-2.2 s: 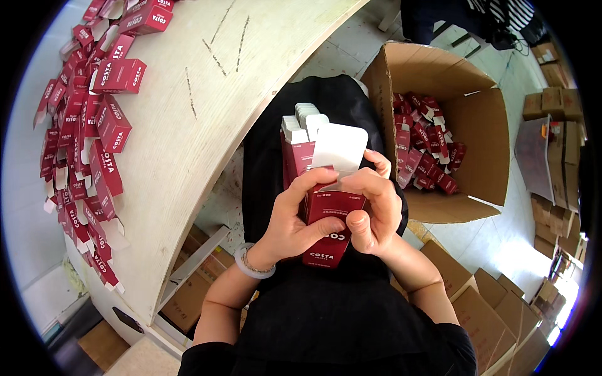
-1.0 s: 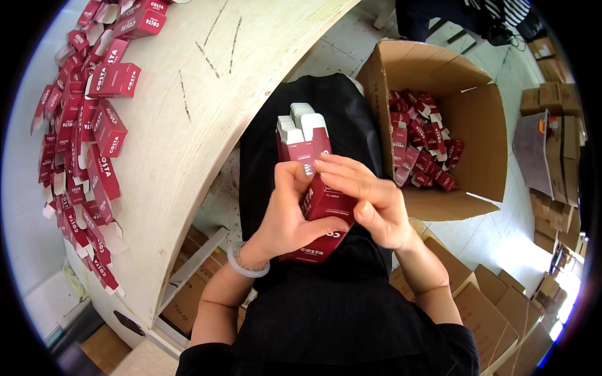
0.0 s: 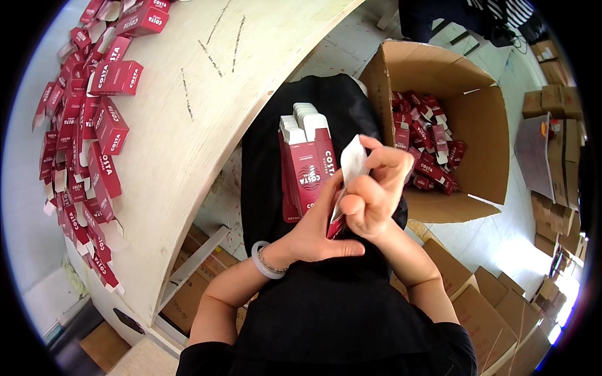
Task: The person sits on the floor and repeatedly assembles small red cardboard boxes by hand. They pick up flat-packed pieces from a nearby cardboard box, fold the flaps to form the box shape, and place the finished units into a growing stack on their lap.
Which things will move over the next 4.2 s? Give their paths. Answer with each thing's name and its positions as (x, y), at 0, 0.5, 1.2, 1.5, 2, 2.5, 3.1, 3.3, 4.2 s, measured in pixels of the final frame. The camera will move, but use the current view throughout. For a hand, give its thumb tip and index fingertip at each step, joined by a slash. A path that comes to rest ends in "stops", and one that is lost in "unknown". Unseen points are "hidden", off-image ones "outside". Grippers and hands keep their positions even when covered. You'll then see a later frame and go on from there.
red Costa carton: (344, 196) (330, 218) (319, 208) (341, 222) (442, 154) hidden hidden hidden hidden
red Costa carton: (313, 173) (313, 173) (313, 173) (313, 173) (315, 177) (322, 197) (325, 202) (326, 222) (323, 206)
left hand: (363, 254)/(349, 168) (341, 226)/(327, 165) (336, 222)/(301, 175) (359, 214)/(327, 186) (280, 169)/(285, 161) (279, 180)/(270, 169) (346, 224)/(298, 135) (337, 228)/(330, 171) (337, 224)/(323, 179)
right hand: (327, 212)/(347, 187) (344, 213)/(355, 169) (343, 186)/(329, 170) (353, 199)/(339, 179) (304, 147)/(312, 139) (299, 168)/(313, 163) (333, 208)/(340, 167) (331, 212)/(338, 174) (356, 165)/(326, 151)

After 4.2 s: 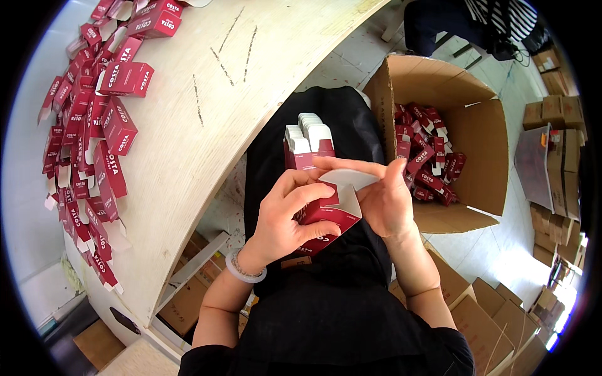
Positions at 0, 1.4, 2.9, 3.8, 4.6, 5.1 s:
red Costa carton: (326, 214) (329, 233) hidden hidden hidden hidden
red Costa carton: (313, 158) (313, 158) (334, 227) (327, 219) hidden hidden
red Costa carton: hidden hidden (315, 163) (315, 163) (320, 197) (335, 211)
left hand: (338, 232)/(327, 188) (311, 198)/(317, 203) (339, 235)/(332, 169) (339, 238)/(316, 182) (273, 183)/(271, 168) (348, 240)/(329, 164)
right hand: (359, 176)/(330, 161) (346, 217)/(335, 192) (342, 235)/(371, 191) (329, 233)/(321, 186) (302, 165)/(316, 160) (362, 210)/(362, 181)

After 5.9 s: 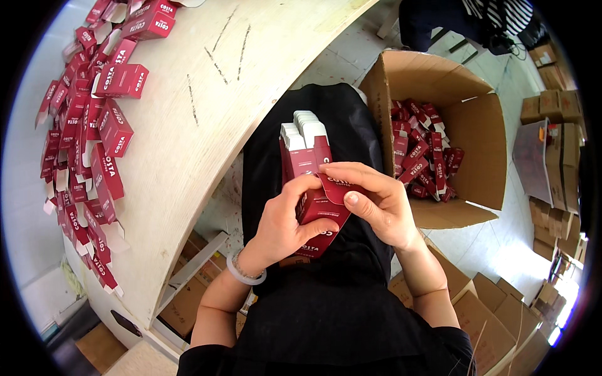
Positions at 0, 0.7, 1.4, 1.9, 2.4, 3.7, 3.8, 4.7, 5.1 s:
red Costa carton: (322, 214) (346, 240) (428, 188) (428, 188) (428, 188) hidden hidden hidden hidden
red Costa carton: (310, 161) (310, 161) (319, 199) (336, 207) (330, 221) (417, 184) stops
red Costa carton: hidden hidden hidden hidden (306, 168) (314, 186) (316, 200) (328, 193) (323, 225)
left hand: (338, 228)/(318, 182) (353, 215)/(339, 197) (282, 188)/(266, 169) (349, 228)/(321, 152) (340, 236)/(334, 198) (287, 184)/(285, 182) (279, 186)/(275, 182) (348, 257)/(342, 187) (338, 238)/(309, 160)
right hand: (347, 192)/(330, 177) (345, 218)/(335, 197) (298, 165)/(312, 161) (354, 208)/(357, 175) (389, 136)/(331, 159) (299, 150)/(310, 147) (297, 161)/(310, 159) (307, 224)/(324, 213) (325, 223)/(338, 187)

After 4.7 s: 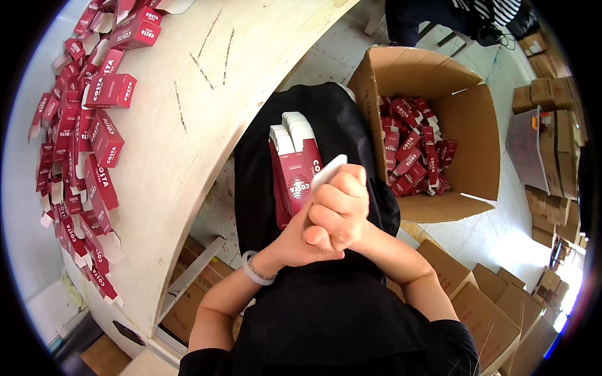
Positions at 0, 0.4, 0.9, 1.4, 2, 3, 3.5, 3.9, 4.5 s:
stack of flat red Costa cartons: (294, 167) (294, 167) (294, 167) (294, 167) (294, 167) (301, 168) (301, 178) (285, 165) (285, 165)
red Costa carton: (320, 193) (316, 225) (311, 219) (307, 219) (325, 235) hidden hidden hidden hidden
red Costa carton: hidden hidden hidden hidden hidden hidden (313, 194) (315, 199) (310, 230)
left hand: (343, 255)/(334, 186) (331, 237)/(299, 161) (328, 229)/(310, 189) (325, 233)/(285, 180) (341, 233)/(309, 191) (312, 168)/(285, 141) (318, 187)/(294, 146) (331, 258)/(319, 172) (319, 214)/(309, 173)
right hand: (299, 225)/(316, 213) (317, 223)/(328, 186) (349, 150)/(309, 171) (320, 199)/(309, 186) (339, 220)/(324, 203) (323, 161)/(327, 142) (310, 163)/(313, 152) (289, 217)/(317, 202) (326, 195)/(326, 184)

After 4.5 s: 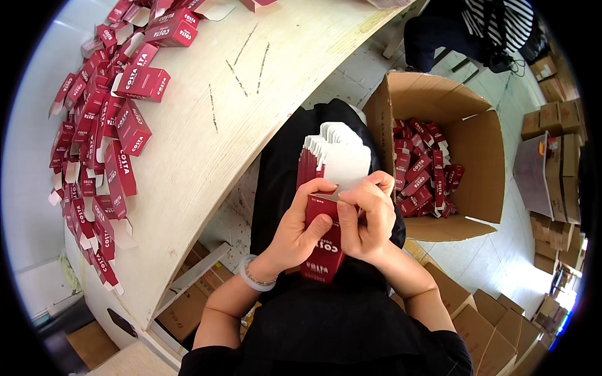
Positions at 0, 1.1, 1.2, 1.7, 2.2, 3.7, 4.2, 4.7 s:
red Costa carton: (325, 233) (329, 222) (340, 242) hidden hidden hidden hidden hidden
red Costa carton: hidden (345, 169) (345, 169) (332, 209) (337, 222) (329, 222) (330, 221) (442, 183)
left hand: (335, 220)/(328, 182) (326, 209)/(321, 175) (339, 211)/(340, 183) (300, 186)/(302, 172) (352, 259)/(346, 187) (343, 247)/(320, 191) (350, 238)/(319, 192) (321, 189)/(314, 176)
right hand: (343, 202)/(344, 192) (331, 227)/(322, 190) (343, 227)/(336, 195) (325, 176)/(339, 175) (339, 226)/(354, 207) (360, 202)/(346, 189) (353, 209)/(342, 191) (377, 164)/(382, 157)

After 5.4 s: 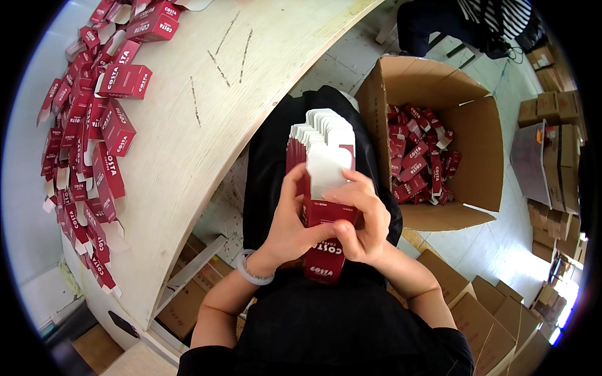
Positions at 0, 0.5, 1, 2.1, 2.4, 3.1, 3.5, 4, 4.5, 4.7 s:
red Costa carton: (328, 228) (321, 237) (323, 214) hidden hidden hidden hidden hidden hidden hidden
red Costa carton: hidden hidden (333, 159) (338, 208) (336, 218) (323, 213) (325, 226) (429, 154) hidden hidden
red Costa carton: hidden hidden hidden (336, 158) (336, 158) (336, 158) (336, 158) (330, 189) (342, 206) (345, 222)
left hand: (342, 228)/(316, 164) (330, 235)/(318, 198) (342, 234)/(312, 178) (342, 248)/(330, 181) (348, 236)/(323, 157) (337, 231)/(303, 187) (340, 223)/(313, 201) (293, 175)/(294, 173) (337, 253)/(344, 187) (345, 270)/(362, 220)
right hand: (332, 225)/(340, 198) (395, 163)/(371, 148) (350, 199)/(338, 178) (336, 182)/(343, 184) (355, 219)/(356, 190) (342, 197)/(327, 178) (339, 215)/(328, 188) (339, 155)/(349, 147) (327, 201)/(347, 194) (329, 205)/(343, 200)

